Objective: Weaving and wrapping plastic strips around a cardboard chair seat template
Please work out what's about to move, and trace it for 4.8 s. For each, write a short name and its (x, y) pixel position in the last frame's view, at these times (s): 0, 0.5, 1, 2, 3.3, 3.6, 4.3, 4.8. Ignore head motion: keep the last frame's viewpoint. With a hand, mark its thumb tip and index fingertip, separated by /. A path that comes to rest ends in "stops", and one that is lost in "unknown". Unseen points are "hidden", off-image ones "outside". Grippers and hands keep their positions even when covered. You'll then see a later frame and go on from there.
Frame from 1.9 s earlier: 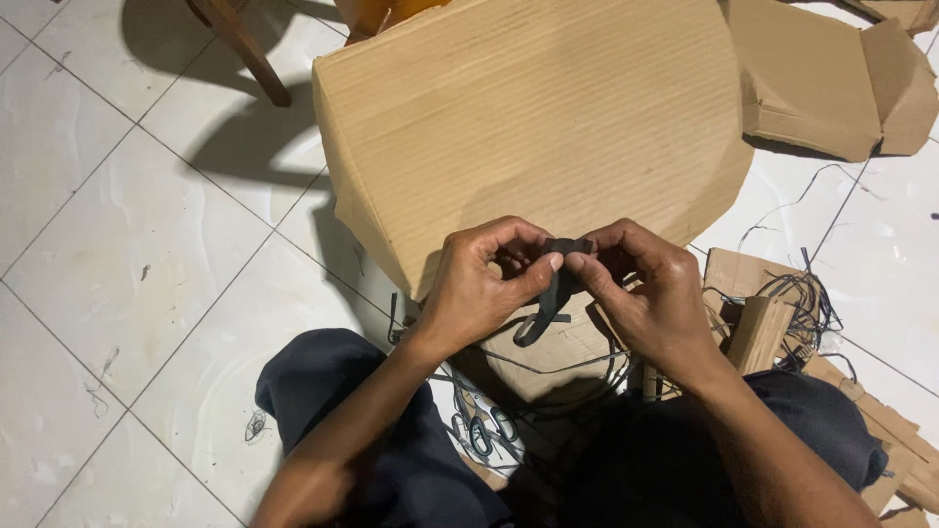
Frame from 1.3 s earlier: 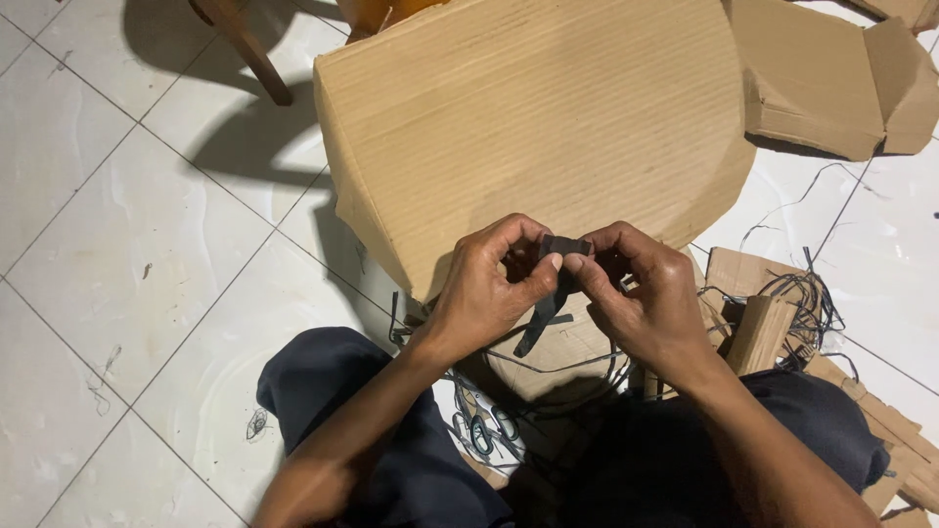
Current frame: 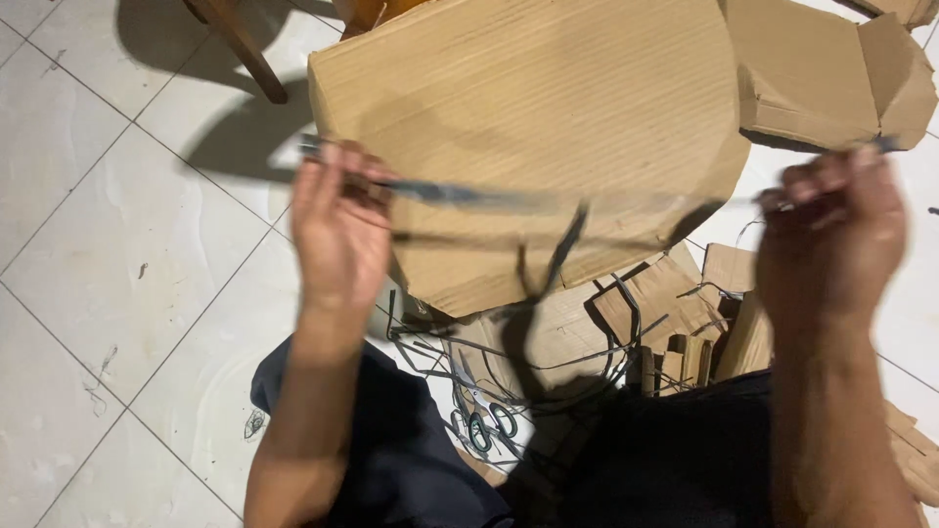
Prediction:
dark grey plastic strip: (660, 202) (701, 271) hidden hidden (756, 294) (685, 176) (646, 111) (582, 116)
dark grey plastic strip: (433, 192) (320, 277) (401, 293) (562, 325) (576, 379) (582, 377) (594, 375) (531, 304)
left hand: (329, 155)/(333, 148) (105, 227)/(110, 215) (370, 179)/(346, 151) (594, 350)/(605, 340) (536, 358)/(532, 382) (512, 356)/(509, 385) (556, 398)/(541, 411) (507, 348)/(519, 379)

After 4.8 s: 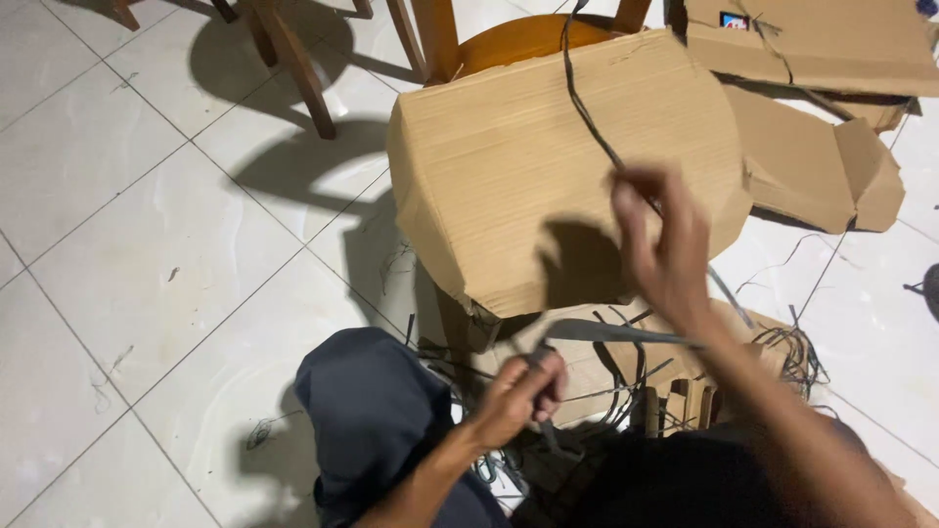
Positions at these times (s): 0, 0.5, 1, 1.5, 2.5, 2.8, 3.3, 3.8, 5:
dark grey plastic strip: (565, 331) (546, 188) (578, 122) (552, 157) (604, 150) stops
dark grey plastic strip: hidden hidden hidden hidden hidden hidden hidden (512, 367) (575, 257)
left hand: (551, 363)/(560, 394) (474, 52)/(509, 86) (515, 12)/(509, 22) (514, 22)/(500, 7) (481, 143)/(488, 133) (463, 172)/(470, 164) (450, 189)/(465, 185) (449, 191)/(463, 184) (581, 264)/(565, 252)
right hand: (615, 187)/(609, 173) (616, 301)/(596, 308) (640, 278)/(617, 266) (633, 321)/(607, 324) (586, 380)/(590, 377) (634, 346)/(654, 344) (603, 349)/(630, 344) (533, 377)/(523, 367) (591, 268)/(590, 263)

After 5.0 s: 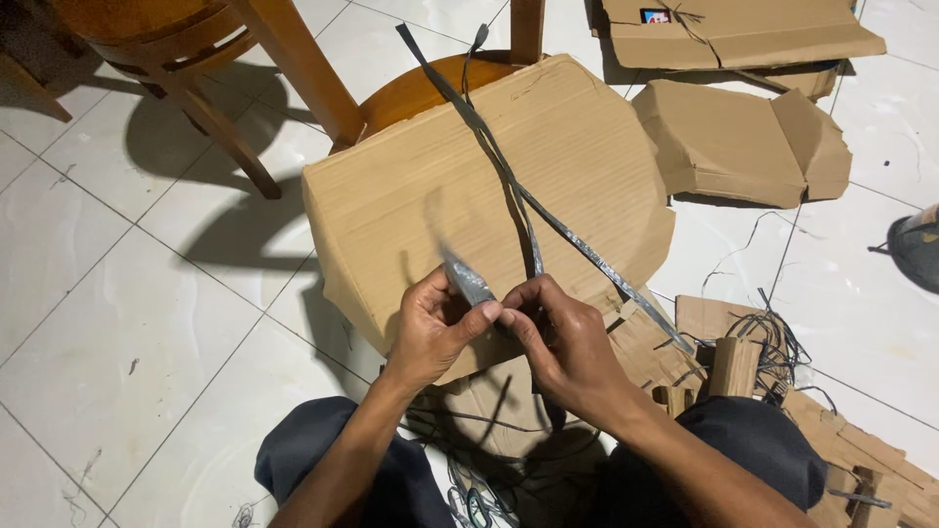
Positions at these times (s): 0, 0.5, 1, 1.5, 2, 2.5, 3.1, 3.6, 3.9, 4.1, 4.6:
dark grey plastic strip: (491, 305) (487, 307) (489, 314) (496, 313) (502, 312) (510, 313) (508, 317) (508, 318) (508, 318) (509, 318) (554, 312)
left hand: (500, 310)/(485, 298) (487, 293)/(465, 288) (496, 319)/(482, 308) (487, 318)/(482, 299) (496, 314)/(493, 301) (506, 324)/(496, 313) (500, 321)/(487, 321) (505, 328)/(489, 327) (506, 326)/(492, 326) (505, 323)/(499, 320) (384, 266)/(393, 256)
right hand: (505, 317)/(506, 310) (498, 319)/(501, 309) (497, 335)/(497, 326) (510, 328)/(509, 325) (512, 324)/(513, 303) (512, 319)/(513, 305) (506, 318)/(508, 314) (509, 318)/(511, 321) (512, 317)/(514, 320) (514, 317)/(513, 320) (651, 255)/(654, 252)

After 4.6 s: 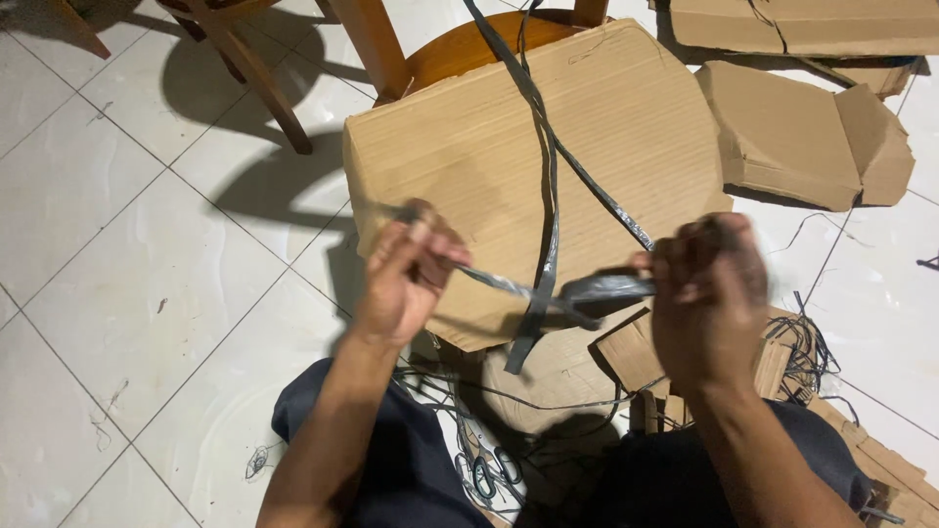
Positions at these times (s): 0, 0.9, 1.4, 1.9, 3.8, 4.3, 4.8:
dark grey plastic strip: (594, 290) (713, 316) (732, 318) (752, 320) (621, 176) (605, 241) (605, 241)
dark grey plastic strip: (484, 277) (291, 314) (247, 309) (159, 301) hidden hidden hidden
left hand: (422, 229)/(431, 220) (104, 305)/(113, 323) unknown
right hand: (704, 240)/(708, 237) outside unknown

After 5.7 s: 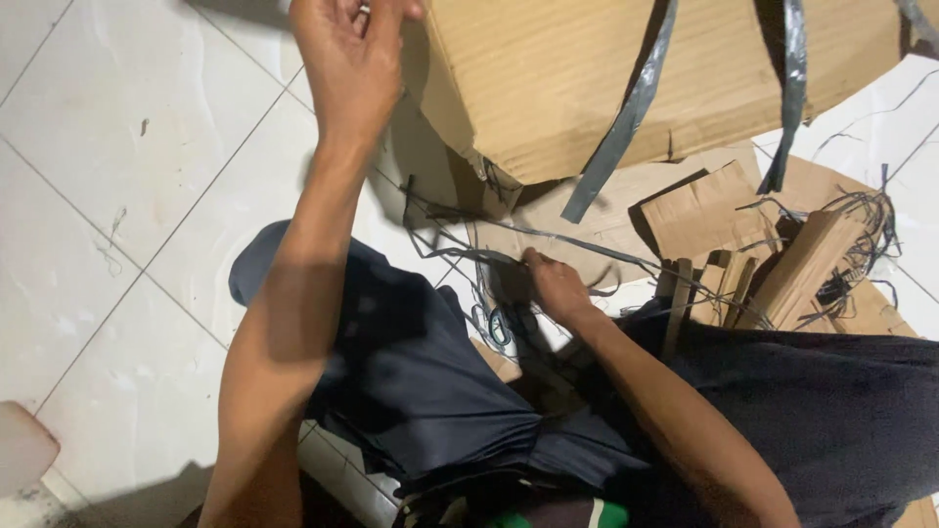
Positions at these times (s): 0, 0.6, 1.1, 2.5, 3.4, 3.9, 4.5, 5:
dark grey plastic strip: (506, 260) (631, 159) (673, 150) (656, 110) (659, 132) (651, 130) (671, 102) (672, 97)
left hand: outside (592, 120)/(603, 92) (673, 162)/(672, 150) (653, 101)/(642, 84) (657, 132)/(641, 129) (650, 124)/(634, 127) (679, 101)/(656, 83) (673, 95)/(659, 85)
right hand: (533, 284)/(527, 257) (615, 190)/(601, 207) (601, 235)/(604, 281) (652, 123)/(649, 134) (706, 92)/(690, 103) (689, 106)/(677, 102) (684, 96)/(685, 92) (689, 85)/(684, 85)

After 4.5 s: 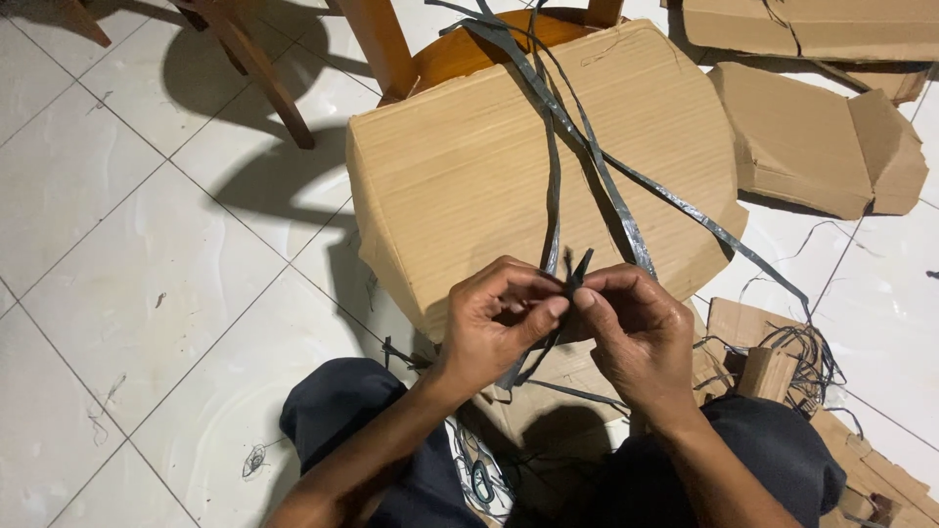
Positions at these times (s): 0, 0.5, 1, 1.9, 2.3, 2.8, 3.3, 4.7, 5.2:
left hand: (568, 305)/(553, 288) (564, 300)/(556, 289) (556, 296)/(546, 283) (560, 314)/(543, 304) (557, 302)/(554, 301) (568, 310)/(553, 296) (557, 306)/(542, 286) (557, 304)/(552, 291) (560, 312)/(554, 301)
right hand: (576, 296)/(578, 291) (576, 291)/(574, 288) (564, 297)/(568, 292) (564, 297)/(576, 300) (588, 285)/(584, 290) (571, 296)/(566, 304) (564, 302)/(564, 308) (558, 304)/(571, 303) (563, 300)/(571, 310)

